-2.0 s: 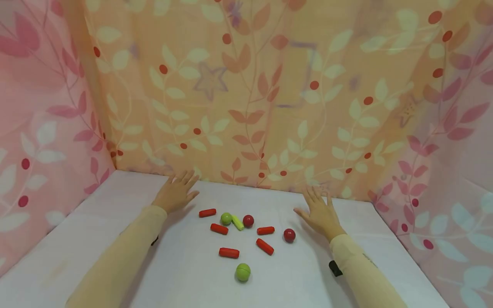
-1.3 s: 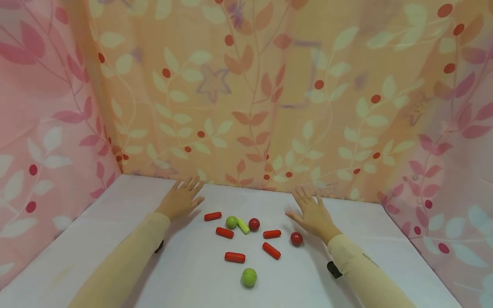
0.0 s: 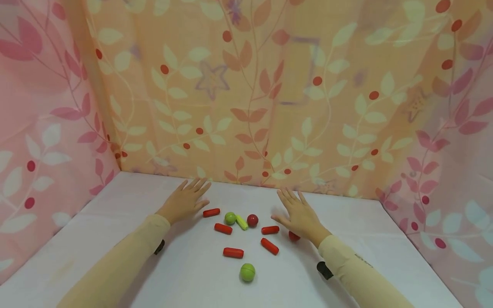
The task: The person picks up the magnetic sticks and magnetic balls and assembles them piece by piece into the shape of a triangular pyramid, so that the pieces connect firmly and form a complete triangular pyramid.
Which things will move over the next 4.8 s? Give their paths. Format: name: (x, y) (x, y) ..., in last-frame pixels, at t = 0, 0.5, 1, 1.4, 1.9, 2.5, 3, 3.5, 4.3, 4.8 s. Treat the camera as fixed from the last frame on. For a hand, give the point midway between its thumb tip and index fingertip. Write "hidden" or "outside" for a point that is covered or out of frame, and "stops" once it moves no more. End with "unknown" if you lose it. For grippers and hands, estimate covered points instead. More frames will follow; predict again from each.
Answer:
left hand: (206, 195) (213, 197) (216, 200) (219, 204) (221, 206) (223, 208) (227, 210) (228, 212) (228, 215) (229, 216)
right hand: (275, 205) (272, 209) (268, 214) (264, 219) (261, 222) (259, 228) (256, 233) (251, 236) (244, 248) (242, 249)

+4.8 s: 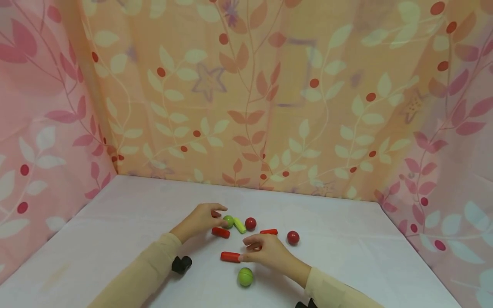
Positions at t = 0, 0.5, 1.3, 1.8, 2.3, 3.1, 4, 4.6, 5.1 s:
green magnetic ball: (228, 222) (228, 222) (228, 222) (227, 221) (229, 220) (235, 224) (238, 227) stops
red magnetic stick: (230, 257) (230, 257) (231, 257) (236, 252) (248, 235) (253, 230) stops
left hand: (226, 219) (228, 218) (228, 221) (226, 221) (228, 220) (233, 223) (237, 226) stops
right hand: (239, 252) (235, 255) (235, 257) (240, 254) (252, 238) (258, 232) (258, 234) (259, 229) (260, 228)

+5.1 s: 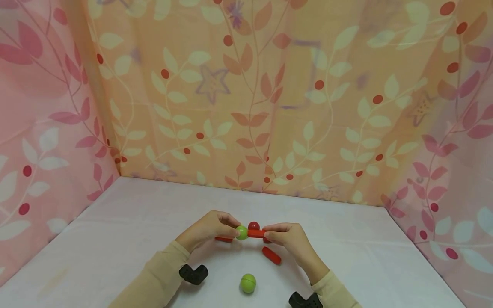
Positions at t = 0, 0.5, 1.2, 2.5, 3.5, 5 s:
left hand: (239, 232) (239, 233) (240, 235) (241, 233) (243, 232) (224, 227)

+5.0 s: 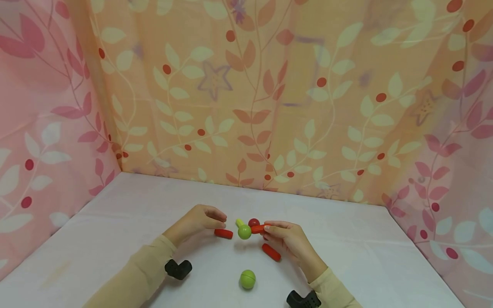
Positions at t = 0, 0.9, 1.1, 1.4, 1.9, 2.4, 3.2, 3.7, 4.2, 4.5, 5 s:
green magnetic ball: (244, 232) (244, 233) (244, 233) (244, 233) (244, 233) (244, 234) (242, 238) (242, 238) (248, 240) (251, 240) (256, 241)
red magnetic stick: (223, 234) (223, 234) (223, 234) (225, 233) (223, 228) (226, 221) (231, 224) (232, 225) (236, 230) (238, 233) (241, 236)
left hand: (224, 224) (218, 228) (218, 230) (217, 233) (216, 226) (220, 216) (224, 217) (226, 219) (229, 224) (231, 229) (234, 232)

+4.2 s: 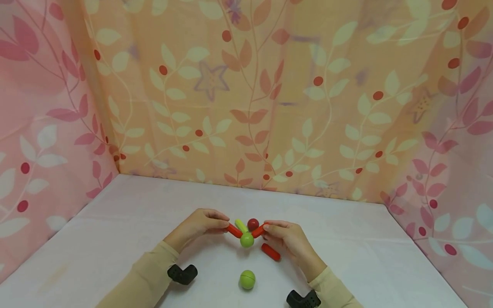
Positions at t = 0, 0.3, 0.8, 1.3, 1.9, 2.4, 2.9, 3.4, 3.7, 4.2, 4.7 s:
green magnetic ball: (247, 240) (250, 240) (255, 241) (256, 241) (255, 239) (255, 236) (256, 236) (258, 234) stops
red magnetic stick: (259, 231) (262, 228) (264, 226) (264, 226) (263, 224) (263, 222) (263, 220) (261, 218) (259, 217) stops
red magnetic stick: (234, 230) (237, 234) (240, 236) (241, 236) (240, 234) (240, 232) (241, 232) (243, 235) (244, 238) stops
left hand: (227, 224) (230, 229) (233, 233) (234, 232) (233, 230) (233, 229) (233, 228) (235, 235) (237, 239) stops

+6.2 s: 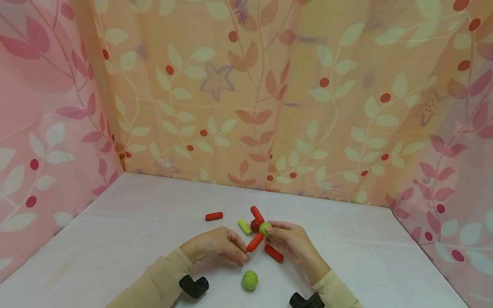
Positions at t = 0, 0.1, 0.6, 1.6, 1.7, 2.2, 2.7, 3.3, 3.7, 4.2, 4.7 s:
red magnetic stick: (257, 215) (257, 215) (257, 216) (256, 219) (256, 219) (253, 224) (251, 227) (250, 231) stops
red magnetic stick: (255, 243) (256, 243) (261, 245) (265, 246) (265, 246) (268, 249) stops
green magnetic ball: (250, 280) (250, 280) (250, 280) (251, 282) (249, 279) (235, 241) (228, 227) (231, 227) (233, 229) (233, 230) (233, 233)
left hand: (246, 258) (246, 259) (250, 268) (250, 278) (248, 276) (233, 242) (228, 227) (229, 226) (231, 228) (232, 229) (232, 233)

